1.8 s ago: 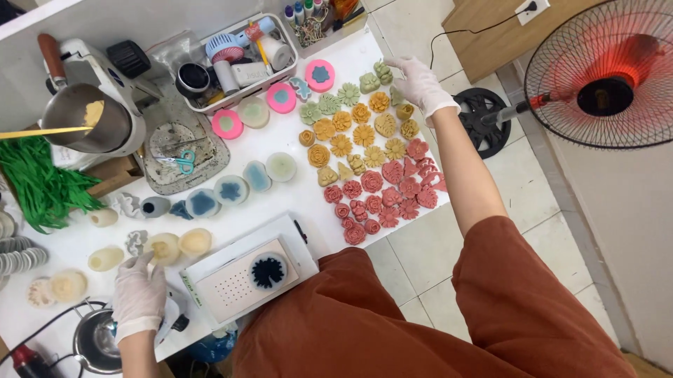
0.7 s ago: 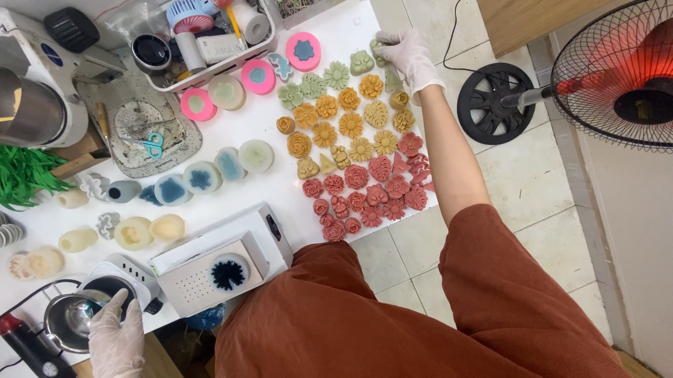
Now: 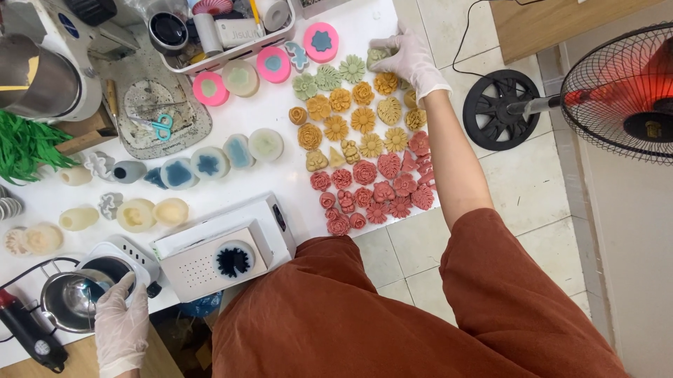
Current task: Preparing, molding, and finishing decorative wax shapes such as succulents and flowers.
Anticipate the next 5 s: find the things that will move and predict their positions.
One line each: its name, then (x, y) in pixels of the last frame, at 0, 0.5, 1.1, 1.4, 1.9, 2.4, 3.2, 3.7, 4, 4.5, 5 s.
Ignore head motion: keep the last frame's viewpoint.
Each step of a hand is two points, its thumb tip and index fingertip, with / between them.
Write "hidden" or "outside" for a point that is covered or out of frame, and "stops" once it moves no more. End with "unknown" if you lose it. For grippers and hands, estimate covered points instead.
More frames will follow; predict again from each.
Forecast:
left hand: (144, 286)/(132, 275) (147, 283)/(136, 275) (148, 286)/(139, 276) (150, 286)/(140, 277) (150, 285)/(141, 276) (154, 289)/(146, 277) (159, 289)/(151, 279) (158, 292)/(150, 281) (157, 290)/(150, 278) (153, 296)/(145, 282) (135, 304)/(121, 283)
right hand: (372, 73)/(370, 42) (353, 68)/(354, 39) (347, 80)/(345, 46) (353, 85)/(346, 51) outside/(417, 0) (327, 87)/(340, 64) (319, 89)/(338, 68) (298, 93)/(314, 76) (296, 95)/(312, 74) (293, 70)/(301, 50) (290, 58)/(297, 40)

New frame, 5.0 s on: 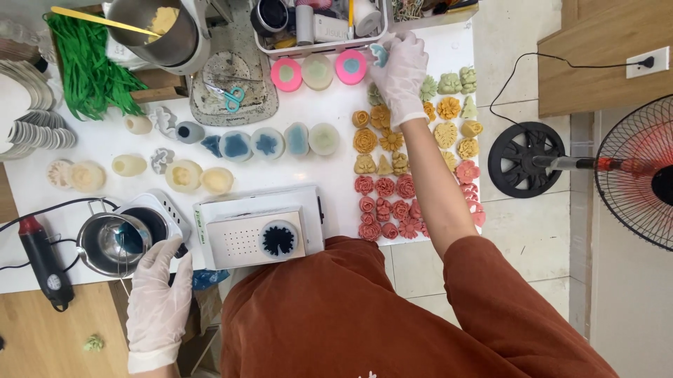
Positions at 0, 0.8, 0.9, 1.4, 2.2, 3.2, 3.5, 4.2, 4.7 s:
small irregular translucent mold with blue wax: (379, 55) (253, 243) (242, 245) (272, 253) (471, 62) (326, 100) (316, 104) stops
pink mold with round blue wax filling: (351, 66) (351, 66) (351, 66) (351, 66) (351, 66) (351, 66) (351, 66) (381, 54) (306, 162)
left hand: (189, 261)/(179, 239) (252, 258)/(266, 214) (242, 258)/(251, 211) (241, 260)/(258, 213) (226, 234)/(226, 213) (244, 233)/(237, 207) (230, 241)/(224, 215) (209, 251)/(204, 224) (199, 251)/(197, 224)
right hand: (373, 65)/(384, 51) (245, 287)/(228, 228) (224, 296)/(215, 234) (259, 279)/(261, 241) (467, 66)/(480, 56) (320, 104)/(337, 92) (328, 89)/(343, 78) (369, 67)/(399, 44) (319, 164)/(290, 148)

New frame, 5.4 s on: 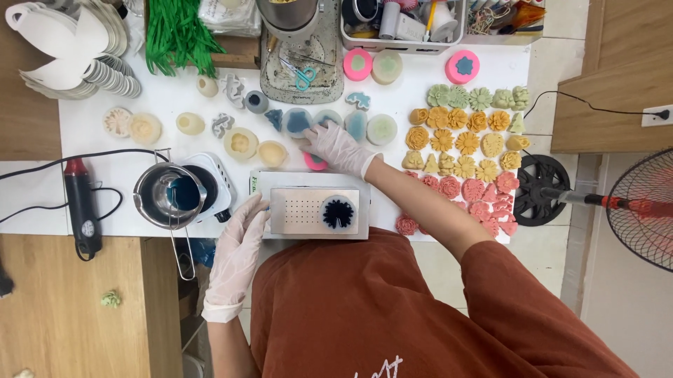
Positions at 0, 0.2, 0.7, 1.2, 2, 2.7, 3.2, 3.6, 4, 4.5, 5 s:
pink mold with flower-shaped blue wax filling: (463, 66) (463, 66) (463, 66) (459, 66) (345, 162) (356, 168) stops
left hand: (262, 218)/(259, 197) (265, 220)/(261, 198) (274, 217)/(267, 199) (283, 217)/(275, 199) (261, 218)/(261, 197) (229, 216)/(236, 195) (249, 206)/(257, 190) (282, 201)/(290, 185) (289, 223)/(292, 202) (259, 235)/(260, 213) (267, 230)/(271, 208)
right hand: (319, 154)/(304, 147) (316, 165)/(296, 142) (436, 66)/(454, 52) (445, 71)/(471, 61) (346, 158)/(329, 155) unknown

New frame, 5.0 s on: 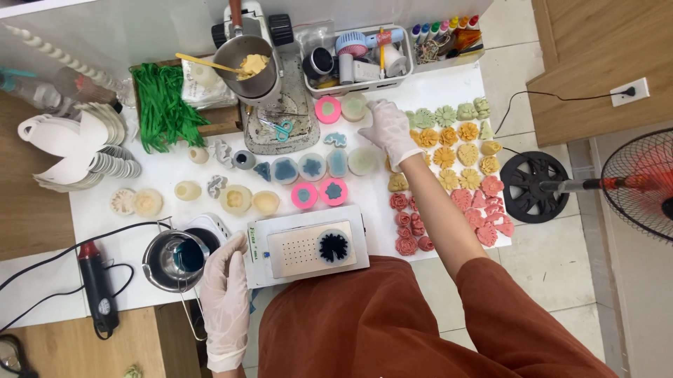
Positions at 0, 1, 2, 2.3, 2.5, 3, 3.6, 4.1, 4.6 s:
pink silicone succulent mold: (328, 109) (317, 101) (275, 248) (233, 269) (224, 275) (225, 281) (227, 280) (236, 271) (233, 246)
pale green wax succulent: (327, 108) (318, 102) (277, 250) (236, 274) (225, 282) (228, 284) (230, 281) (240, 273) (237, 249)
left hand: (239, 257)/(241, 237) (202, 253)/(201, 235) (281, 241)/(278, 211) (235, 262)/(237, 239) (209, 276)/(202, 245) (200, 278)/(205, 263) (193, 272)/(202, 269) (204, 267)/(210, 254) (203, 252)/(214, 247)
right hand: (359, 130)/(368, 102) (315, 113)/(328, 95) (273, 276)/(267, 222) (232, 308)/(243, 236) (239, 290)/(245, 249) (238, 269)/(245, 264) (245, 259)/(247, 262) (249, 246)/(254, 248) (247, 240)/(249, 238)

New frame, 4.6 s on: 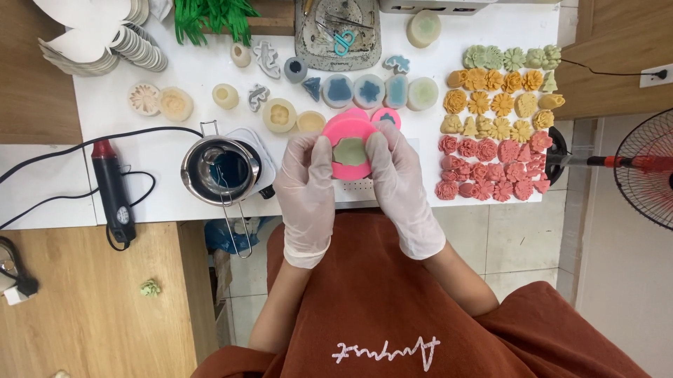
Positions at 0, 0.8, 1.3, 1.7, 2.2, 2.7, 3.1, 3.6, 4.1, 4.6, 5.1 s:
pink silicone succulent mold: (350, 147) (351, 155) (348, 165) (342, 155) (343, 158) (345, 162) (344, 163) (356, 180) (366, 220) (364, 211) (327, 214)
pale green wax succulent: (350, 152) hidden hidden hidden hidden hidden hidden (346, 167) stops
left hand: (324, 146)/(328, 145) (317, 156)/(340, 137) (351, 173)/(349, 149) (338, 160)/(330, 147) (344, 162)/(333, 154) (347, 162)/(333, 155) (347, 159)/(333, 158) (351, 189)/(343, 177) (362, 225)/(353, 206) (355, 217)/(352, 192) (323, 209)/(312, 191)
right hand: (370, 142)/(359, 143) (366, 187)/(376, 143) (359, 156)/(347, 140) (350, 149)/(336, 138) (349, 154)/(338, 142) (353, 160)/(348, 140) (350, 158)/(356, 137) (365, 183)/(370, 159) (388, 232)/(380, 220) (378, 213)/(379, 199) (342, 219)/(348, 185)

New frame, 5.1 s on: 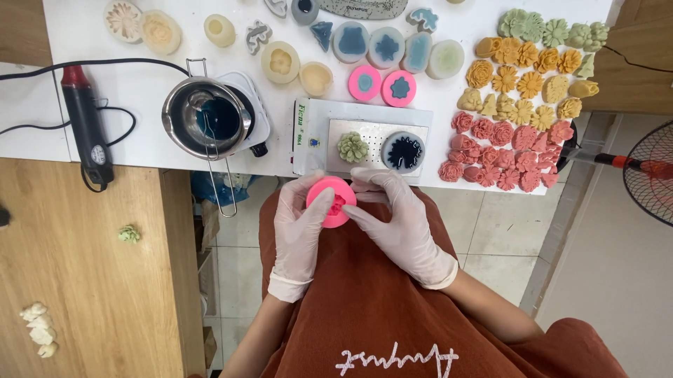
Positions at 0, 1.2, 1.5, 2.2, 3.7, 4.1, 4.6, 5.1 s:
pink silicone succulent mold: (331, 202) (318, 206) (326, 210) (340, 211) (353, 187) (326, 192) (343, 182) (334, 179)
left hand: (327, 196)/(318, 173) (313, 184)/(313, 190) (325, 191)/(322, 194) (336, 195)/(331, 195) (345, 159)/(361, 156) (325, 163)/(334, 163) (334, 160)/(349, 156) (333, 167)/(337, 151)
right hand: (347, 211)/(359, 174) (331, 211)/(326, 190) (334, 214)/(332, 198) (345, 214)/(346, 201) (397, 181)/(393, 169) (385, 163)/(388, 151) (359, 182)/(360, 168) (385, 179)/(385, 165)

